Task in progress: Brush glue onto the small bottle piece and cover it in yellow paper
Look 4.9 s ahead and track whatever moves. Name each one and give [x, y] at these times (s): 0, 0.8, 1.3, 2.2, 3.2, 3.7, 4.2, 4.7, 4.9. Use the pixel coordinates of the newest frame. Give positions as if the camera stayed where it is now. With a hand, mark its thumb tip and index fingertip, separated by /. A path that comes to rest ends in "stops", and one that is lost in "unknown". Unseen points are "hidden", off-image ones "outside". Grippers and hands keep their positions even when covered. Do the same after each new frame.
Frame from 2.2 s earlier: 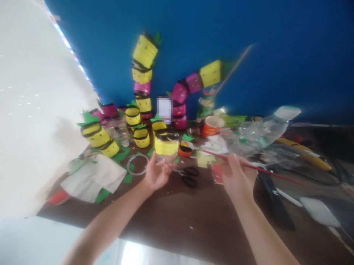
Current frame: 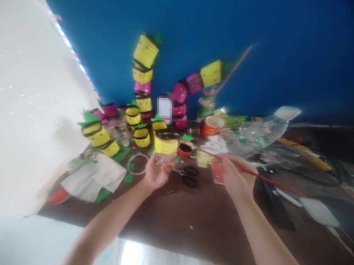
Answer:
cut plastic bottle piece with yellow band: [166, 147] [165, 146] [165, 147] [164, 147] [165, 148] [156, 142] stops
long red paintbrush: [244, 170] [241, 170] [235, 170] [236, 169] [240, 167] [237, 162] [193, 128] [183, 111] [181, 115]
left hand: [156, 153]/[173, 153] [155, 152]/[172, 152] [156, 152]/[172, 152] [155, 152]/[172, 152] [155, 152]/[173, 152] [146, 148]/[162, 146] stops
right hand: [221, 159]/[219, 158] [218, 161]/[216, 160] [215, 163]/[212, 162] [217, 161]/[214, 160] [221, 158]/[217, 158] [220, 151]/[211, 156] [178, 132]/[178, 137] [169, 120]/[172, 128] [170, 121]/[174, 131]

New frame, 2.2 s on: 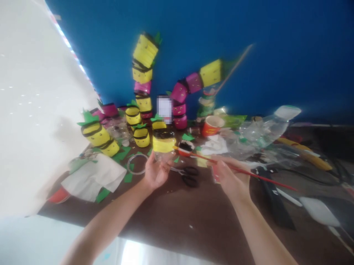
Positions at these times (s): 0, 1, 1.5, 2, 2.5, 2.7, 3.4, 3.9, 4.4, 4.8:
cut plastic bottle piece with yellow band: [164, 146] [165, 147] [155, 141] [156, 143] [158, 141] [158, 142] [164, 143] [170, 148] stops
long red paintbrush: [236, 169] [239, 167] [236, 162] [193, 128] [182, 111] [181, 115] [241, 157] [231, 160] [235, 161] [237, 165]
left hand: [155, 152]/[172, 152] [155, 151]/[173, 152] [145, 148]/[162, 146] [145, 146]/[164, 146] [146, 146]/[164, 147] [146, 146]/[164, 146] [155, 150]/[166, 147] [159, 152]/[170, 149] [158, 150]/[172, 151] [160, 151]/[171, 149]
right hand: [217, 161]/[213, 160] [221, 158]/[217, 157] [219, 150]/[211, 155] [177, 132]/[177, 137] [169, 120]/[171, 128] [170, 121]/[174, 131] [228, 149]/[223, 152] [216, 154]/[212, 154] [219, 154]/[216, 153] [224, 159]/[221, 158]

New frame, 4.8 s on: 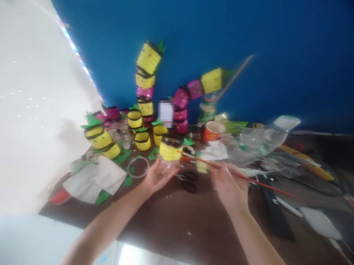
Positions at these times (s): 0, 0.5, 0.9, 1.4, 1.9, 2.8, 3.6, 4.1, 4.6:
long red paintbrush: [236, 174] [236, 174] [237, 173] [243, 177] [244, 193] [243, 196] [246, 202] stops
right hand: [223, 168]/[220, 166] [221, 167]/[219, 165] [221, 164]/[217, 163] [225, 167]/[224, 167] [216, 169]/[220, 177] [215, 173]/[219, 180] stops

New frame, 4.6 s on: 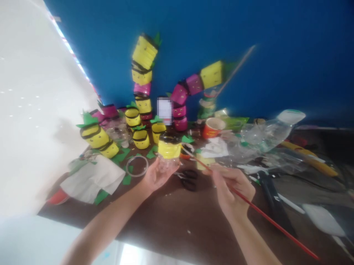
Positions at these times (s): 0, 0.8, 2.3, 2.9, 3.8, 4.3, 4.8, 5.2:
cut plastic bottle piece with yellow band: [169, 152] [169, 152] [168, 151] [170, 152] [170, 152] [159, 146] [148, 142] [149, 144]
long red paintbrush: [248, 202] [250, 203] [252, 206] [223, 207] [224, 207] [250, 190] [208, 133] [185, 129]
left hand: [159, 155]/[169, 151] [158, 154]/[170, 151] [157, 154]/[170, 152] [168, 165]/[171, 157] [168, 165]/[171, 154] [153, 154]/[164, 151] [143, 151]/[158, 150] [139, 156]/[162, 151]
right hand: [215, 171]/[218, 179] [217, 171]/[221, 180] [216, 172]/[219, 180] [204, 181]/[210, 197] [206, 182]/[212, 196] [210, 157]/[210, 158] [184, 135]/[184, 139] [172, 133]/[175, 140]

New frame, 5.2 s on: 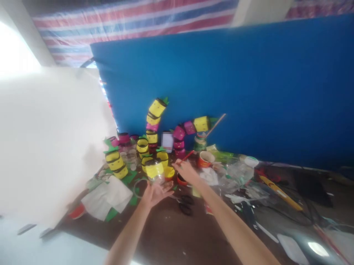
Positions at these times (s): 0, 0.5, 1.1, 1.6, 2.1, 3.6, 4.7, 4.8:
cut plastic bottle piece with yellow band: [155, 171] [155, 171] [155, 171] [159, 171] [174, 179] [175, 180] stops
long red paintbrush: [183, 161] [180, 163] [184, 161] [219, 178] [236, 220] [216, 242] stops
left hand: [148, 181]/[164, 178] [148, 179]/[164, 176] [149, 178]/[162, 176] [155, 178]/[161, 177] [172, 191]/[174, 184] [177, 194]/[174, 183] stops
right hand: [173, 163]/[175, 169] [171, 165]/[172, 170] [173, 164]/[174, 170] [202, 168]/[196, 172] [210, 198]/[209, 196] [196, 207]/[198, 215] [195, 208]/[197, 216] [196, 209]/[198, 217]

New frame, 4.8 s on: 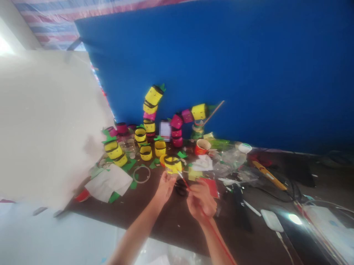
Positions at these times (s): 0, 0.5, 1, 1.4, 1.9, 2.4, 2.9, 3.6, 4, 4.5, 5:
long red paintbrush: [206, 216] [204, 216] [204, 216] [213, 215] [213, 216] [212, 217] [209, 217] [197, 213] [196, 212] [197, 213] [195, 215]

